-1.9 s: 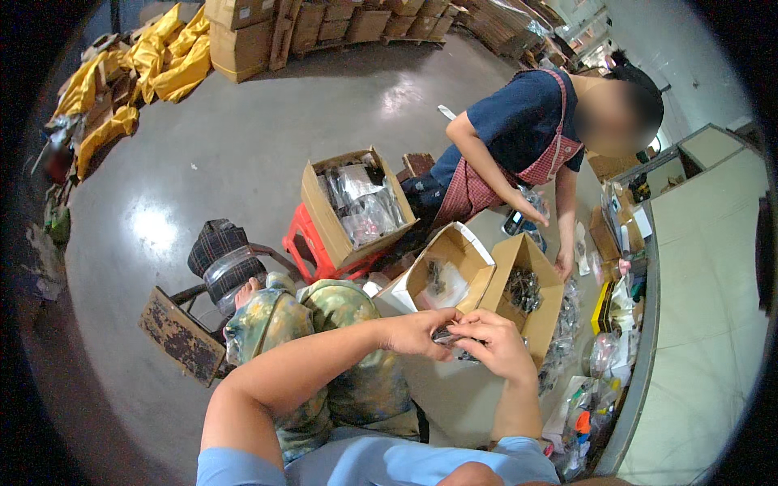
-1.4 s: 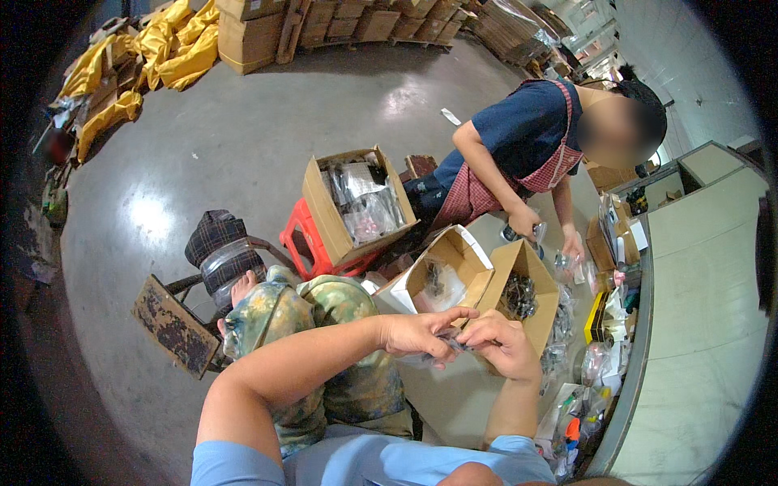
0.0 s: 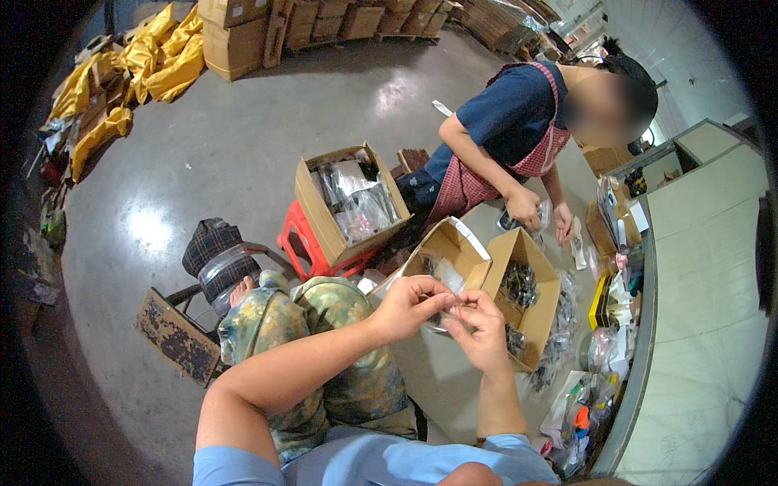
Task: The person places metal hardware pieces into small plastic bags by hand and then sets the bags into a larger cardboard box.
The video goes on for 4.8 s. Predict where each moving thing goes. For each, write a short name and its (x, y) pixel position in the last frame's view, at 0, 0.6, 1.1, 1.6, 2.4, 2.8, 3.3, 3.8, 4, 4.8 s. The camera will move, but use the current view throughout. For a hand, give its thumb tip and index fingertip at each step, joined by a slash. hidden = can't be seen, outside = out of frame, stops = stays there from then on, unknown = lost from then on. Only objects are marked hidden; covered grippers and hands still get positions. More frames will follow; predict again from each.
small clear plastic bag: (446, 315) (448, 321) (532, 343) hidden hidden hidden hidden hidden hidden hidden
small clear plastic bag: hidden hidden hidden hidden (425, 301) (419, 296) (424, 300) (421, 268) (424, 274) (412, 276)
left hand: (452, 299)/(453, 303) (452, 305)/(449, 309) (435, 291)/(432, 295) (427, 284)/(425, 277) (417, 299)/(416, 293) (417, 295)/(416, 280) (409, 282)/(411, 274) (415, 274)/(417, 269) (416, 276)/(418, 273) (415, 273)/(413, 269)
right hand: (446, 322)/(450, 308) (457, 319)/(463, 319) (555, 334)/(556, 341) (429, 302)/(435, 297) (431, 298)/(426, 303) (428, 292)/(423, 298) (448, 295)/(452, 295) (446, 296)/(446, 296) (447, 287)/(447, 289) (435, 266)/(439, 267)

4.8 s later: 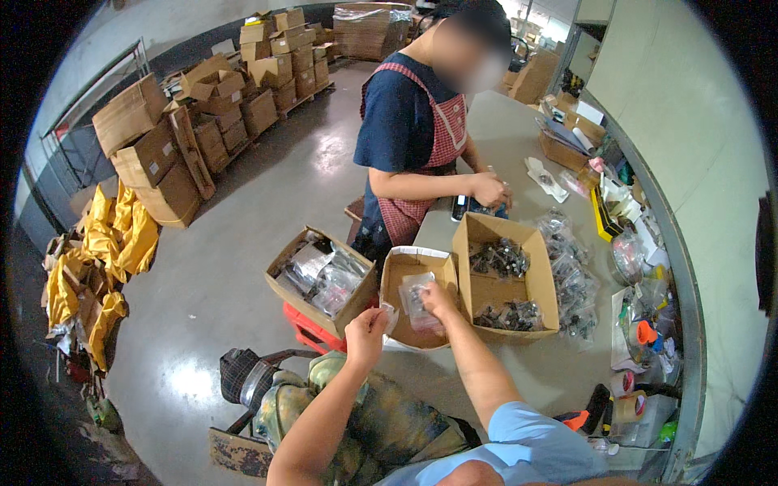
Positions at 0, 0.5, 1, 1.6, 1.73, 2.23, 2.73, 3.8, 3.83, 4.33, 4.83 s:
small clear plastic bag: (387, 318) (391, 323) (404, 341) (406, 356) (410, 350) (408, 349) (406, 342) (412, 350) (412, 350) (402, 357) (400, 350)
dark metal hardware pieces: hidden hidden hidden hidden hidden hidden hidden (414, 327) (418, 308) (400, 351) hidden
left hand: (386, 315)/(385, 311) (392, 322)/(382, 324) (410, 347)/(404, 324) (418, 367)/(412, 331) (425, 361)/(414, 323) (419, 360)/(407, 318) (422, 354)/(407, 314) (426, 372)/(425, 326) (427, 371)/(425, 323) (422, 369)/(423, 319) (414, 369)/(402, 302)
right hand: (420, 291)/(426, 289) (426, 300)/(436, 289) (414, 369)/(416, 349) (474, 295)/(477, 297) (499, 306)/(500, 307) (496, 303)/(495, 302) (487, 267)/(491, 272) (404, 335)/(393, 316) (402, 323)/(393, 301) (399, 338)/(402, 330) (407, 377)/(391, 361)

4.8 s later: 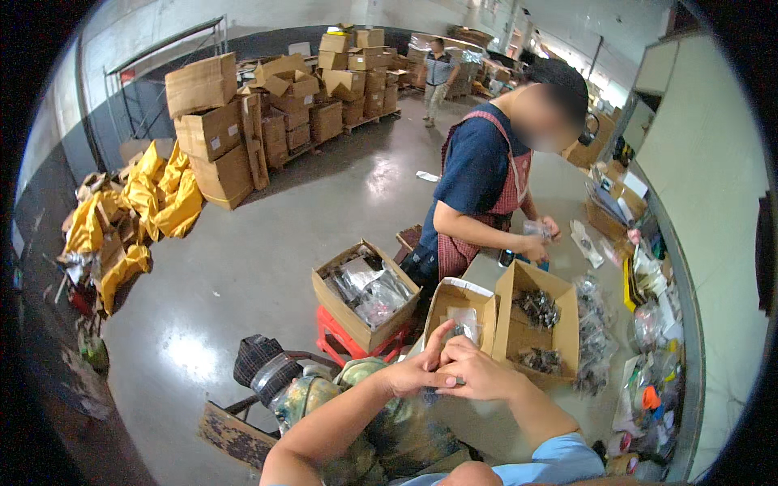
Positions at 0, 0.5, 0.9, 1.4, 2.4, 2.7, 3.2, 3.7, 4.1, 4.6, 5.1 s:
small clear plastic bag: (443, 364) (444, 356) (450, 360) (445, 366) (464, 371) (595, 330) hidden hidden hidden hidden hidden
small clear plastic bag: hidden hidden hidden hidden hidden hidden hidden hidden (458, 320) (445, 337) (437, 335)
left hand: (454, 382)/(452, 324) (441, 363)/(448, 339) (440, 358)/(447, 356) (441, 353)/(438, 355) (442, 351)/(442, 350) (441, 354)/(438, 343) (432, 347)/(429, 338) (432, 349)/(428, 340) (432, 349)/(428, 337) (438, 345)/(433, 328) (424, 336)/(421, 335)
right hand: (444, 390)/(434, 372) (451, 359)/(452, 355) (445, 368)/(460, 366) (447, 381)/(466, 380) (486, 369)/(491, 369) (597, 322)/(599, 324) (462, 316)/(456, 313) (460, 319)/(457, 314) (470, 322)/(471, 311) (454, 340)/(456, 336) (466, 311)/(467, 312)

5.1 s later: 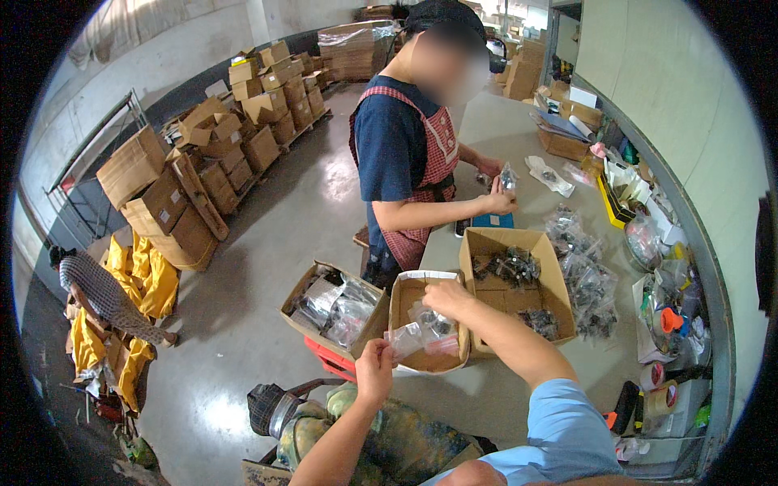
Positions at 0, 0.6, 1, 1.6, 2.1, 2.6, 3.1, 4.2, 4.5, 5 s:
small clear plastic bag: (404, 340) (401, 343) (396, 342) (400, 342) (393, 335) (407, 352) (414, 374) (409, 371) (400, 374) (407, 381)
left hand: (389, 347)/(388, 346) (385, 352)/(387, 346) (383, 348)/(384, 343) (386, 350)/(388, 345) (393, 351)/(393, 349) (408, 366)/(405, 361) (416, 381)/(411, 373) (409, 379)/(405, 374) (406, 387)/(406, 351) (415, 388)/(423, 353)
right hand: (432, 300)/(435, 301) (438, 339)/(423, 312) (444, 325)/(438, 319) (433, 328)/(438, 326) (411, 328)/(409, 320) (421, 369)/(422, 356) (428, 376)/(422, 368) (422, 380)/(415, 373) (416, 383)/(408, 376) (418, 411)/(416, 391)

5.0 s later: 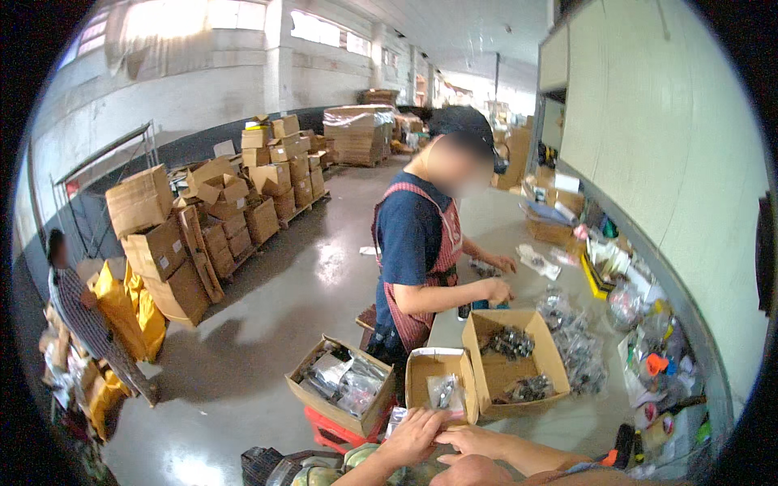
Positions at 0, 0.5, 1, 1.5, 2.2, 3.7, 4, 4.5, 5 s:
small clear plastic bag: (428, 439) (438, 444) (448, 449) (440, 438) (437, 431) (438, 418) (427, 430) (437, 412) (438, 416)
left hand: (436, 444)/(446, 412) (441, 442)/(451, 412) (448, 451)/(460, 427) (450, 444)/(452, 422) (452, 439)/(450, 417) (455, 432)/(453, 401) (443, 426)/(451, 392) (437, 409)/(438, 391) (431, 406)/(432, 407)
right hand: (441, 463)/(437, 447) (438, 465)/(444, 448) (455, 455)/(447, 444) (520, 387)/(520, 386) (528, 331)/(529, 332) (421, 404)/(418, 400) (439, 425)/(430, 415) (441, 419)/(440, 413) (443, 409)/(446, 405)

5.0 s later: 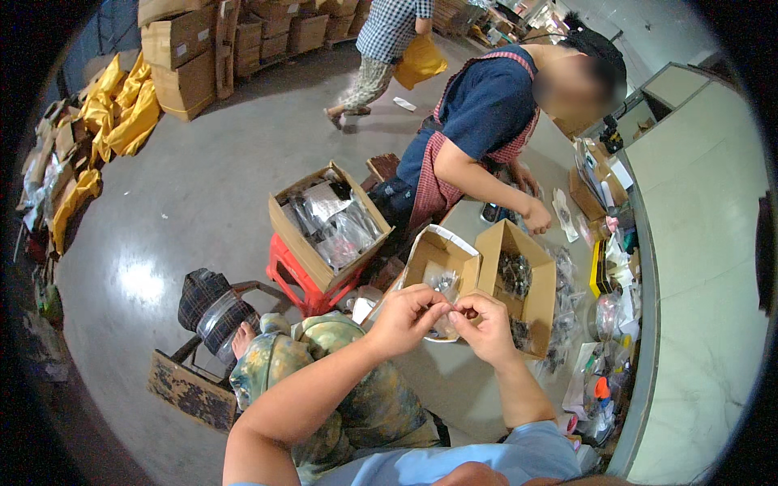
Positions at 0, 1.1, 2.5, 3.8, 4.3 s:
small clear plastic bag: hidden (438, 305) (421, 298) (422, 324) (417, 321)
left hand: (445, 306)/(443, 307) (418, 290)/(416, 283) (426, 296)/(422, 299) (430, 333)/(432, 311) (428, 332)/(429, 307)
right hand: (452, 315)/(457, 312) (450, 314)/(451, 310) (456, 306)/(458, 301) (519, 327)/(518, 321) (513, 292)/(516, 287)

